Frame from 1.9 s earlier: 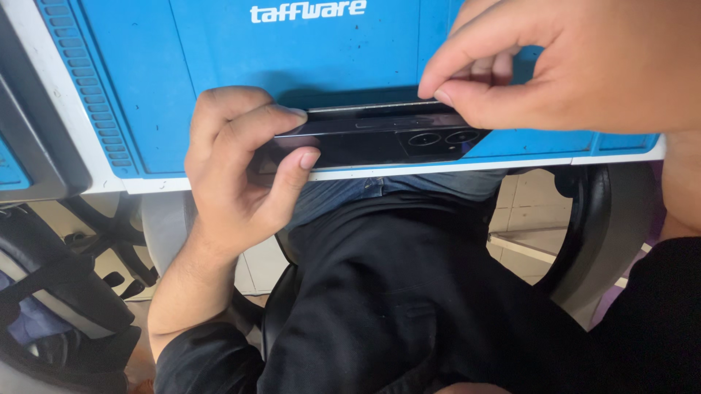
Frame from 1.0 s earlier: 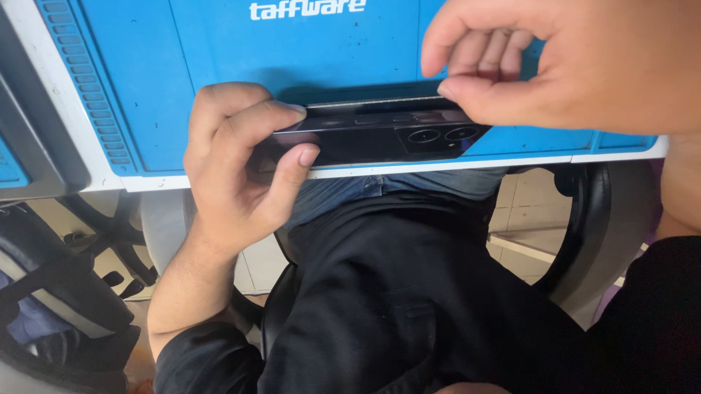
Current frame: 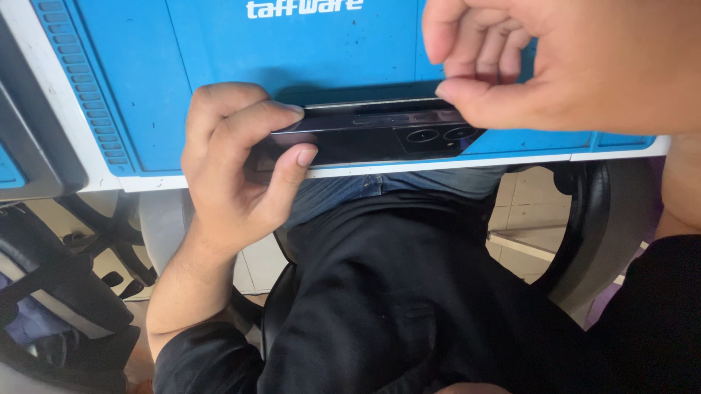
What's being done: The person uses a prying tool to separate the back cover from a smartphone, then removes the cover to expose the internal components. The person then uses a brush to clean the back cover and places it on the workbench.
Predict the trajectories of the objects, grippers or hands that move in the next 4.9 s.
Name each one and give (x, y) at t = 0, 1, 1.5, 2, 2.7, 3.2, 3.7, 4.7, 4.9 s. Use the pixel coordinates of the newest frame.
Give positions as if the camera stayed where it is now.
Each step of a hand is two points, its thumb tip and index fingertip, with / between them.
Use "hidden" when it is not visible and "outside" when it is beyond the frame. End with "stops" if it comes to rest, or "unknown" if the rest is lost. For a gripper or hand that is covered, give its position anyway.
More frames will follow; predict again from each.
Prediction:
right hand: (449, 89)/(439, 56) (453, 83)/(437, 64) (470, 80)/(443, 68) (461, 87)/(441, 69) (466, 89)/(436, 76) (463, 88)/(440, 72) (456, 90)/(442, 71) (470, 86)/(451, 66) (450, 90)/(438, 71)

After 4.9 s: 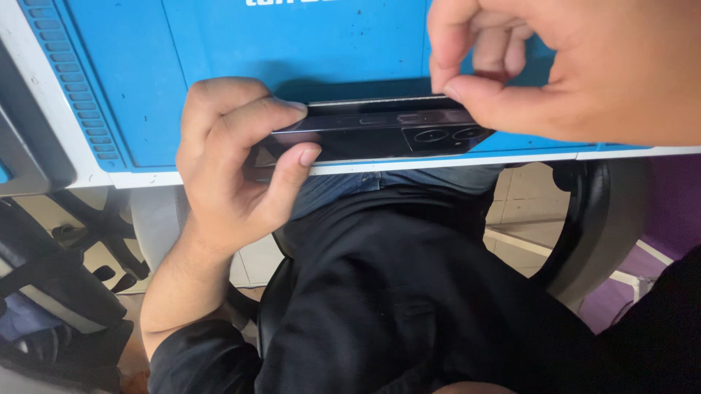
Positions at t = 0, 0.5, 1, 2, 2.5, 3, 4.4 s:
right hand: (461, 85)/(449, 64) (463, 86)/(452, 64) (464, 89)/(449, 66) (466, 91)/(446, 71) (466, 92)/(446, 71) (465, 93)/(444, 74) (451, 85)/(434, 53)

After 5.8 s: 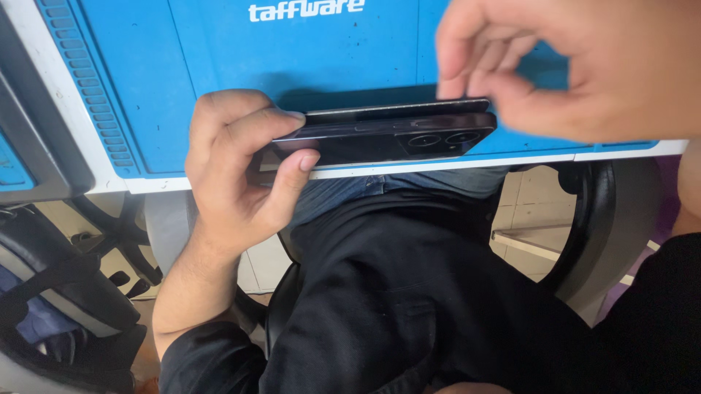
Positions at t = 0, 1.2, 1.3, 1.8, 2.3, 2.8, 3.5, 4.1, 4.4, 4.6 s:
right hand: (486, 75)/(453, 61) (465, 90)/(440, 85) (461, 91)/(440, 86) (457, 91)/(441, 88) (455, 90)/(434, 87) (456, 90)/(435, 86) (455, 90)/(438, 88) (455, 89)/(440, 88) (462, 89)/(440, 85) (452, 94)/(439, 93)

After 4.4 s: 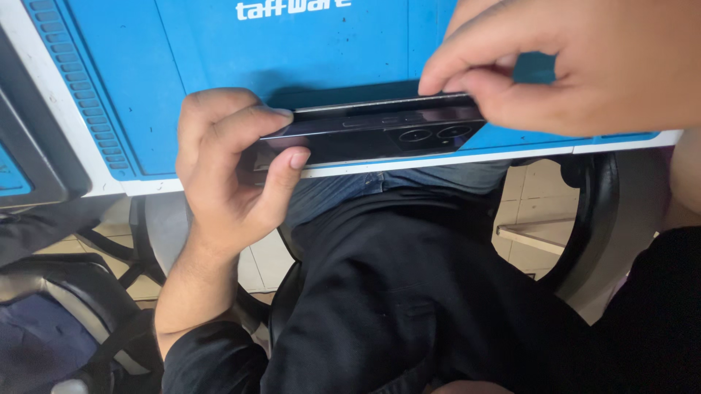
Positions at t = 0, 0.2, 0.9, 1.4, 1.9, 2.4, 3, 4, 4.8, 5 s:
dark smartphone: (360, 134) (359, 133) (360, 134) (376, 131) (360, 138) stops
right hand: (454, 88)/(432, 85) (444, 93)/(431, 92) (459, 91)/(439, 88) (481, 91)/(435, 91) (460, 92)/(438, 88) (450, 99)/(434, 98) (454, 95)/(432, 91) (448, 93)/(432, 92) (451, 90)/(431, 89) (459, 92)/(435, 89)

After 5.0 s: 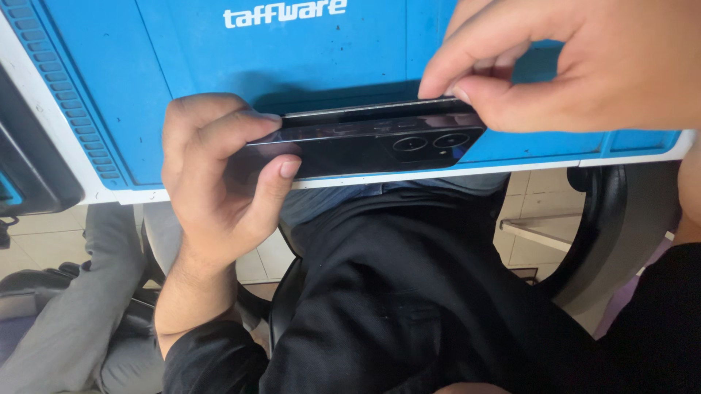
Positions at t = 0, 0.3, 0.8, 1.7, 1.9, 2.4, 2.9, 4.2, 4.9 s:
right hand: (462, 91)/(438, 88) (464, 88)/(443, 87) (465, 90)/(439, 89) (466, 91)/(438, 89) (455, 90)/(435, 84) (461, 93)/(435, 91) (464, 92)/(438, 90) (463, 96)/(440, 92) (475, 76)/(443, 85)

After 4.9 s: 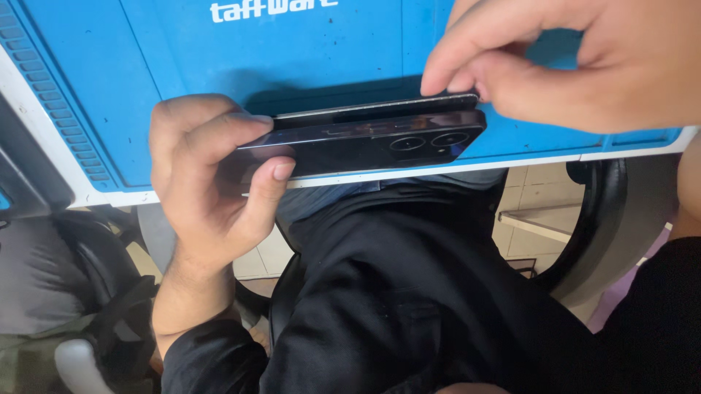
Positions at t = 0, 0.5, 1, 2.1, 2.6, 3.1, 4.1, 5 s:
dark smartphone: (349, 141) (350, 142) (352, 143) (352, 141) (352, 142) (351, 144) (318, 140) (312, 147)
left hand: (294, 153)/(257, 122) (296, 154)/(257, 124) (297, 158)/(261, 126) (295, 153)/(257, 123) (296, 156)/(260, 126) (294, 155)/(259, 125) (254, 152)/(223, 125) (251, 158)/(217, 123)
right hand: (475, 71)/(441, 80) (453, 98)/(451, 94) (456, 92)/(480, 86) (474, 77)/(454, 79) (470, 105)/(458, 92) (452, 94)/(473, 94) unknown

